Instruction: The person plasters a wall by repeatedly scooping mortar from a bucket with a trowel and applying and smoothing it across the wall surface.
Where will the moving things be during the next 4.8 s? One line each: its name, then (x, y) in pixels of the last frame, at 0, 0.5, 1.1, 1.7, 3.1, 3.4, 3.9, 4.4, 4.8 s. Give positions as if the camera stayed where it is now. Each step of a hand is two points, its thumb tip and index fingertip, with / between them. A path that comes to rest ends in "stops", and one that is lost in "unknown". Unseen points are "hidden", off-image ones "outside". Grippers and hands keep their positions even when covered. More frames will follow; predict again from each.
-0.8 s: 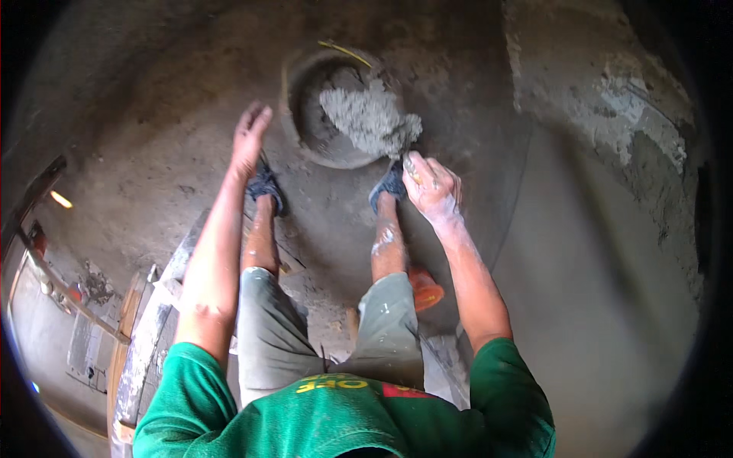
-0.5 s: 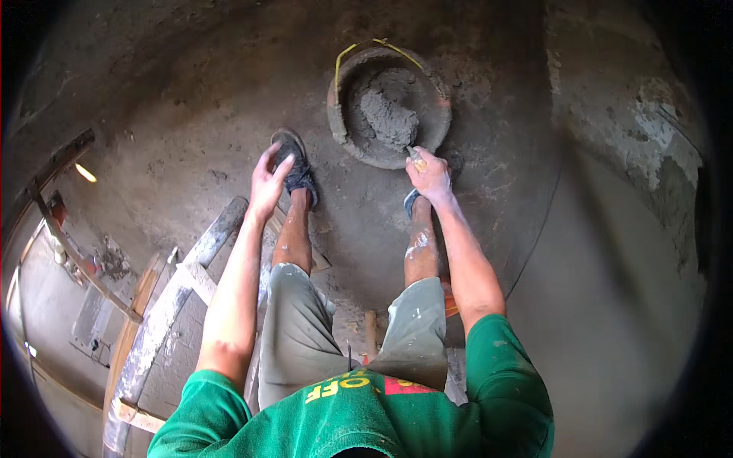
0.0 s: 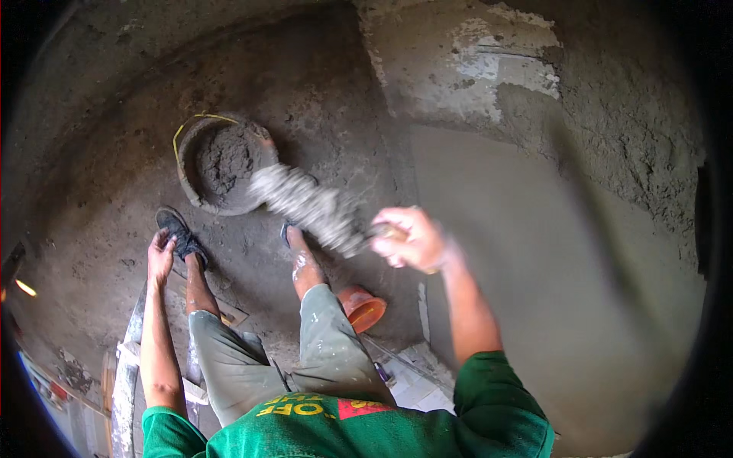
round mortar bucket with yellow handle: (227, 164) (227, 164) (251, 164) (226, 160) (255, 168) (231, 154) (262, 152) (258, 167) (240, 168)
trowel with yellow wooden handle: (349, 232) (490, 208) (275, 188) (281, 205) (262, 175) (271, 186) (491, 117) (278, 182) (250, 175)
left hand: (175, 236)/(168, 227) (200, 166)/(190, 160) (238, 183)/(230, 159) (187, 175)/(177, 168) (225, 166)/(221, 148) (197, 172)/(196, 160) (240, 165)/(233, 144) (264, 168)/(271, 134) (232, 163)/(229, 140)
right hand: (378, 236)/(376, 225) (484, 209)/(486, 201) (275, 198)/(279, 190) (297, 216)/(300, 204) (263, 186)/(269, 179) (284, 198)/(289, 187) (491, 132)/(496, 131) (283, 189)/(284, 189) (253, 189)/(256, 179)

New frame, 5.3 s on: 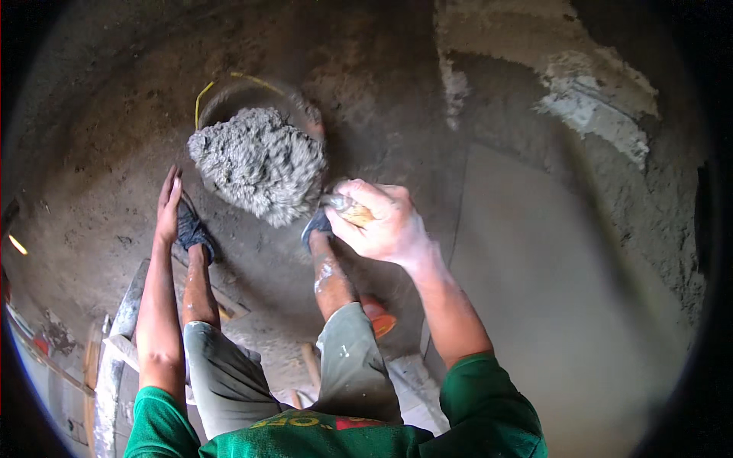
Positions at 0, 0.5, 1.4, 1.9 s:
round mortar bucket with yellow handle: (261, 126) (281, 146) (312, 176) (306, 177)
trowel with yellow wooden handle: (312, 195) (574, 154) (329, 174) (308, 181)
left hand: (178, 179)/(178, 166) (209, 149)/(200, 139) (287, 167)/(303, 129) (295, 178)/(314, 144)
right hand: (340, 207)/(347, 188) (566, 149)/(564, 154) (322, 184)/(326, 191) (308, 192)/(314, 183)

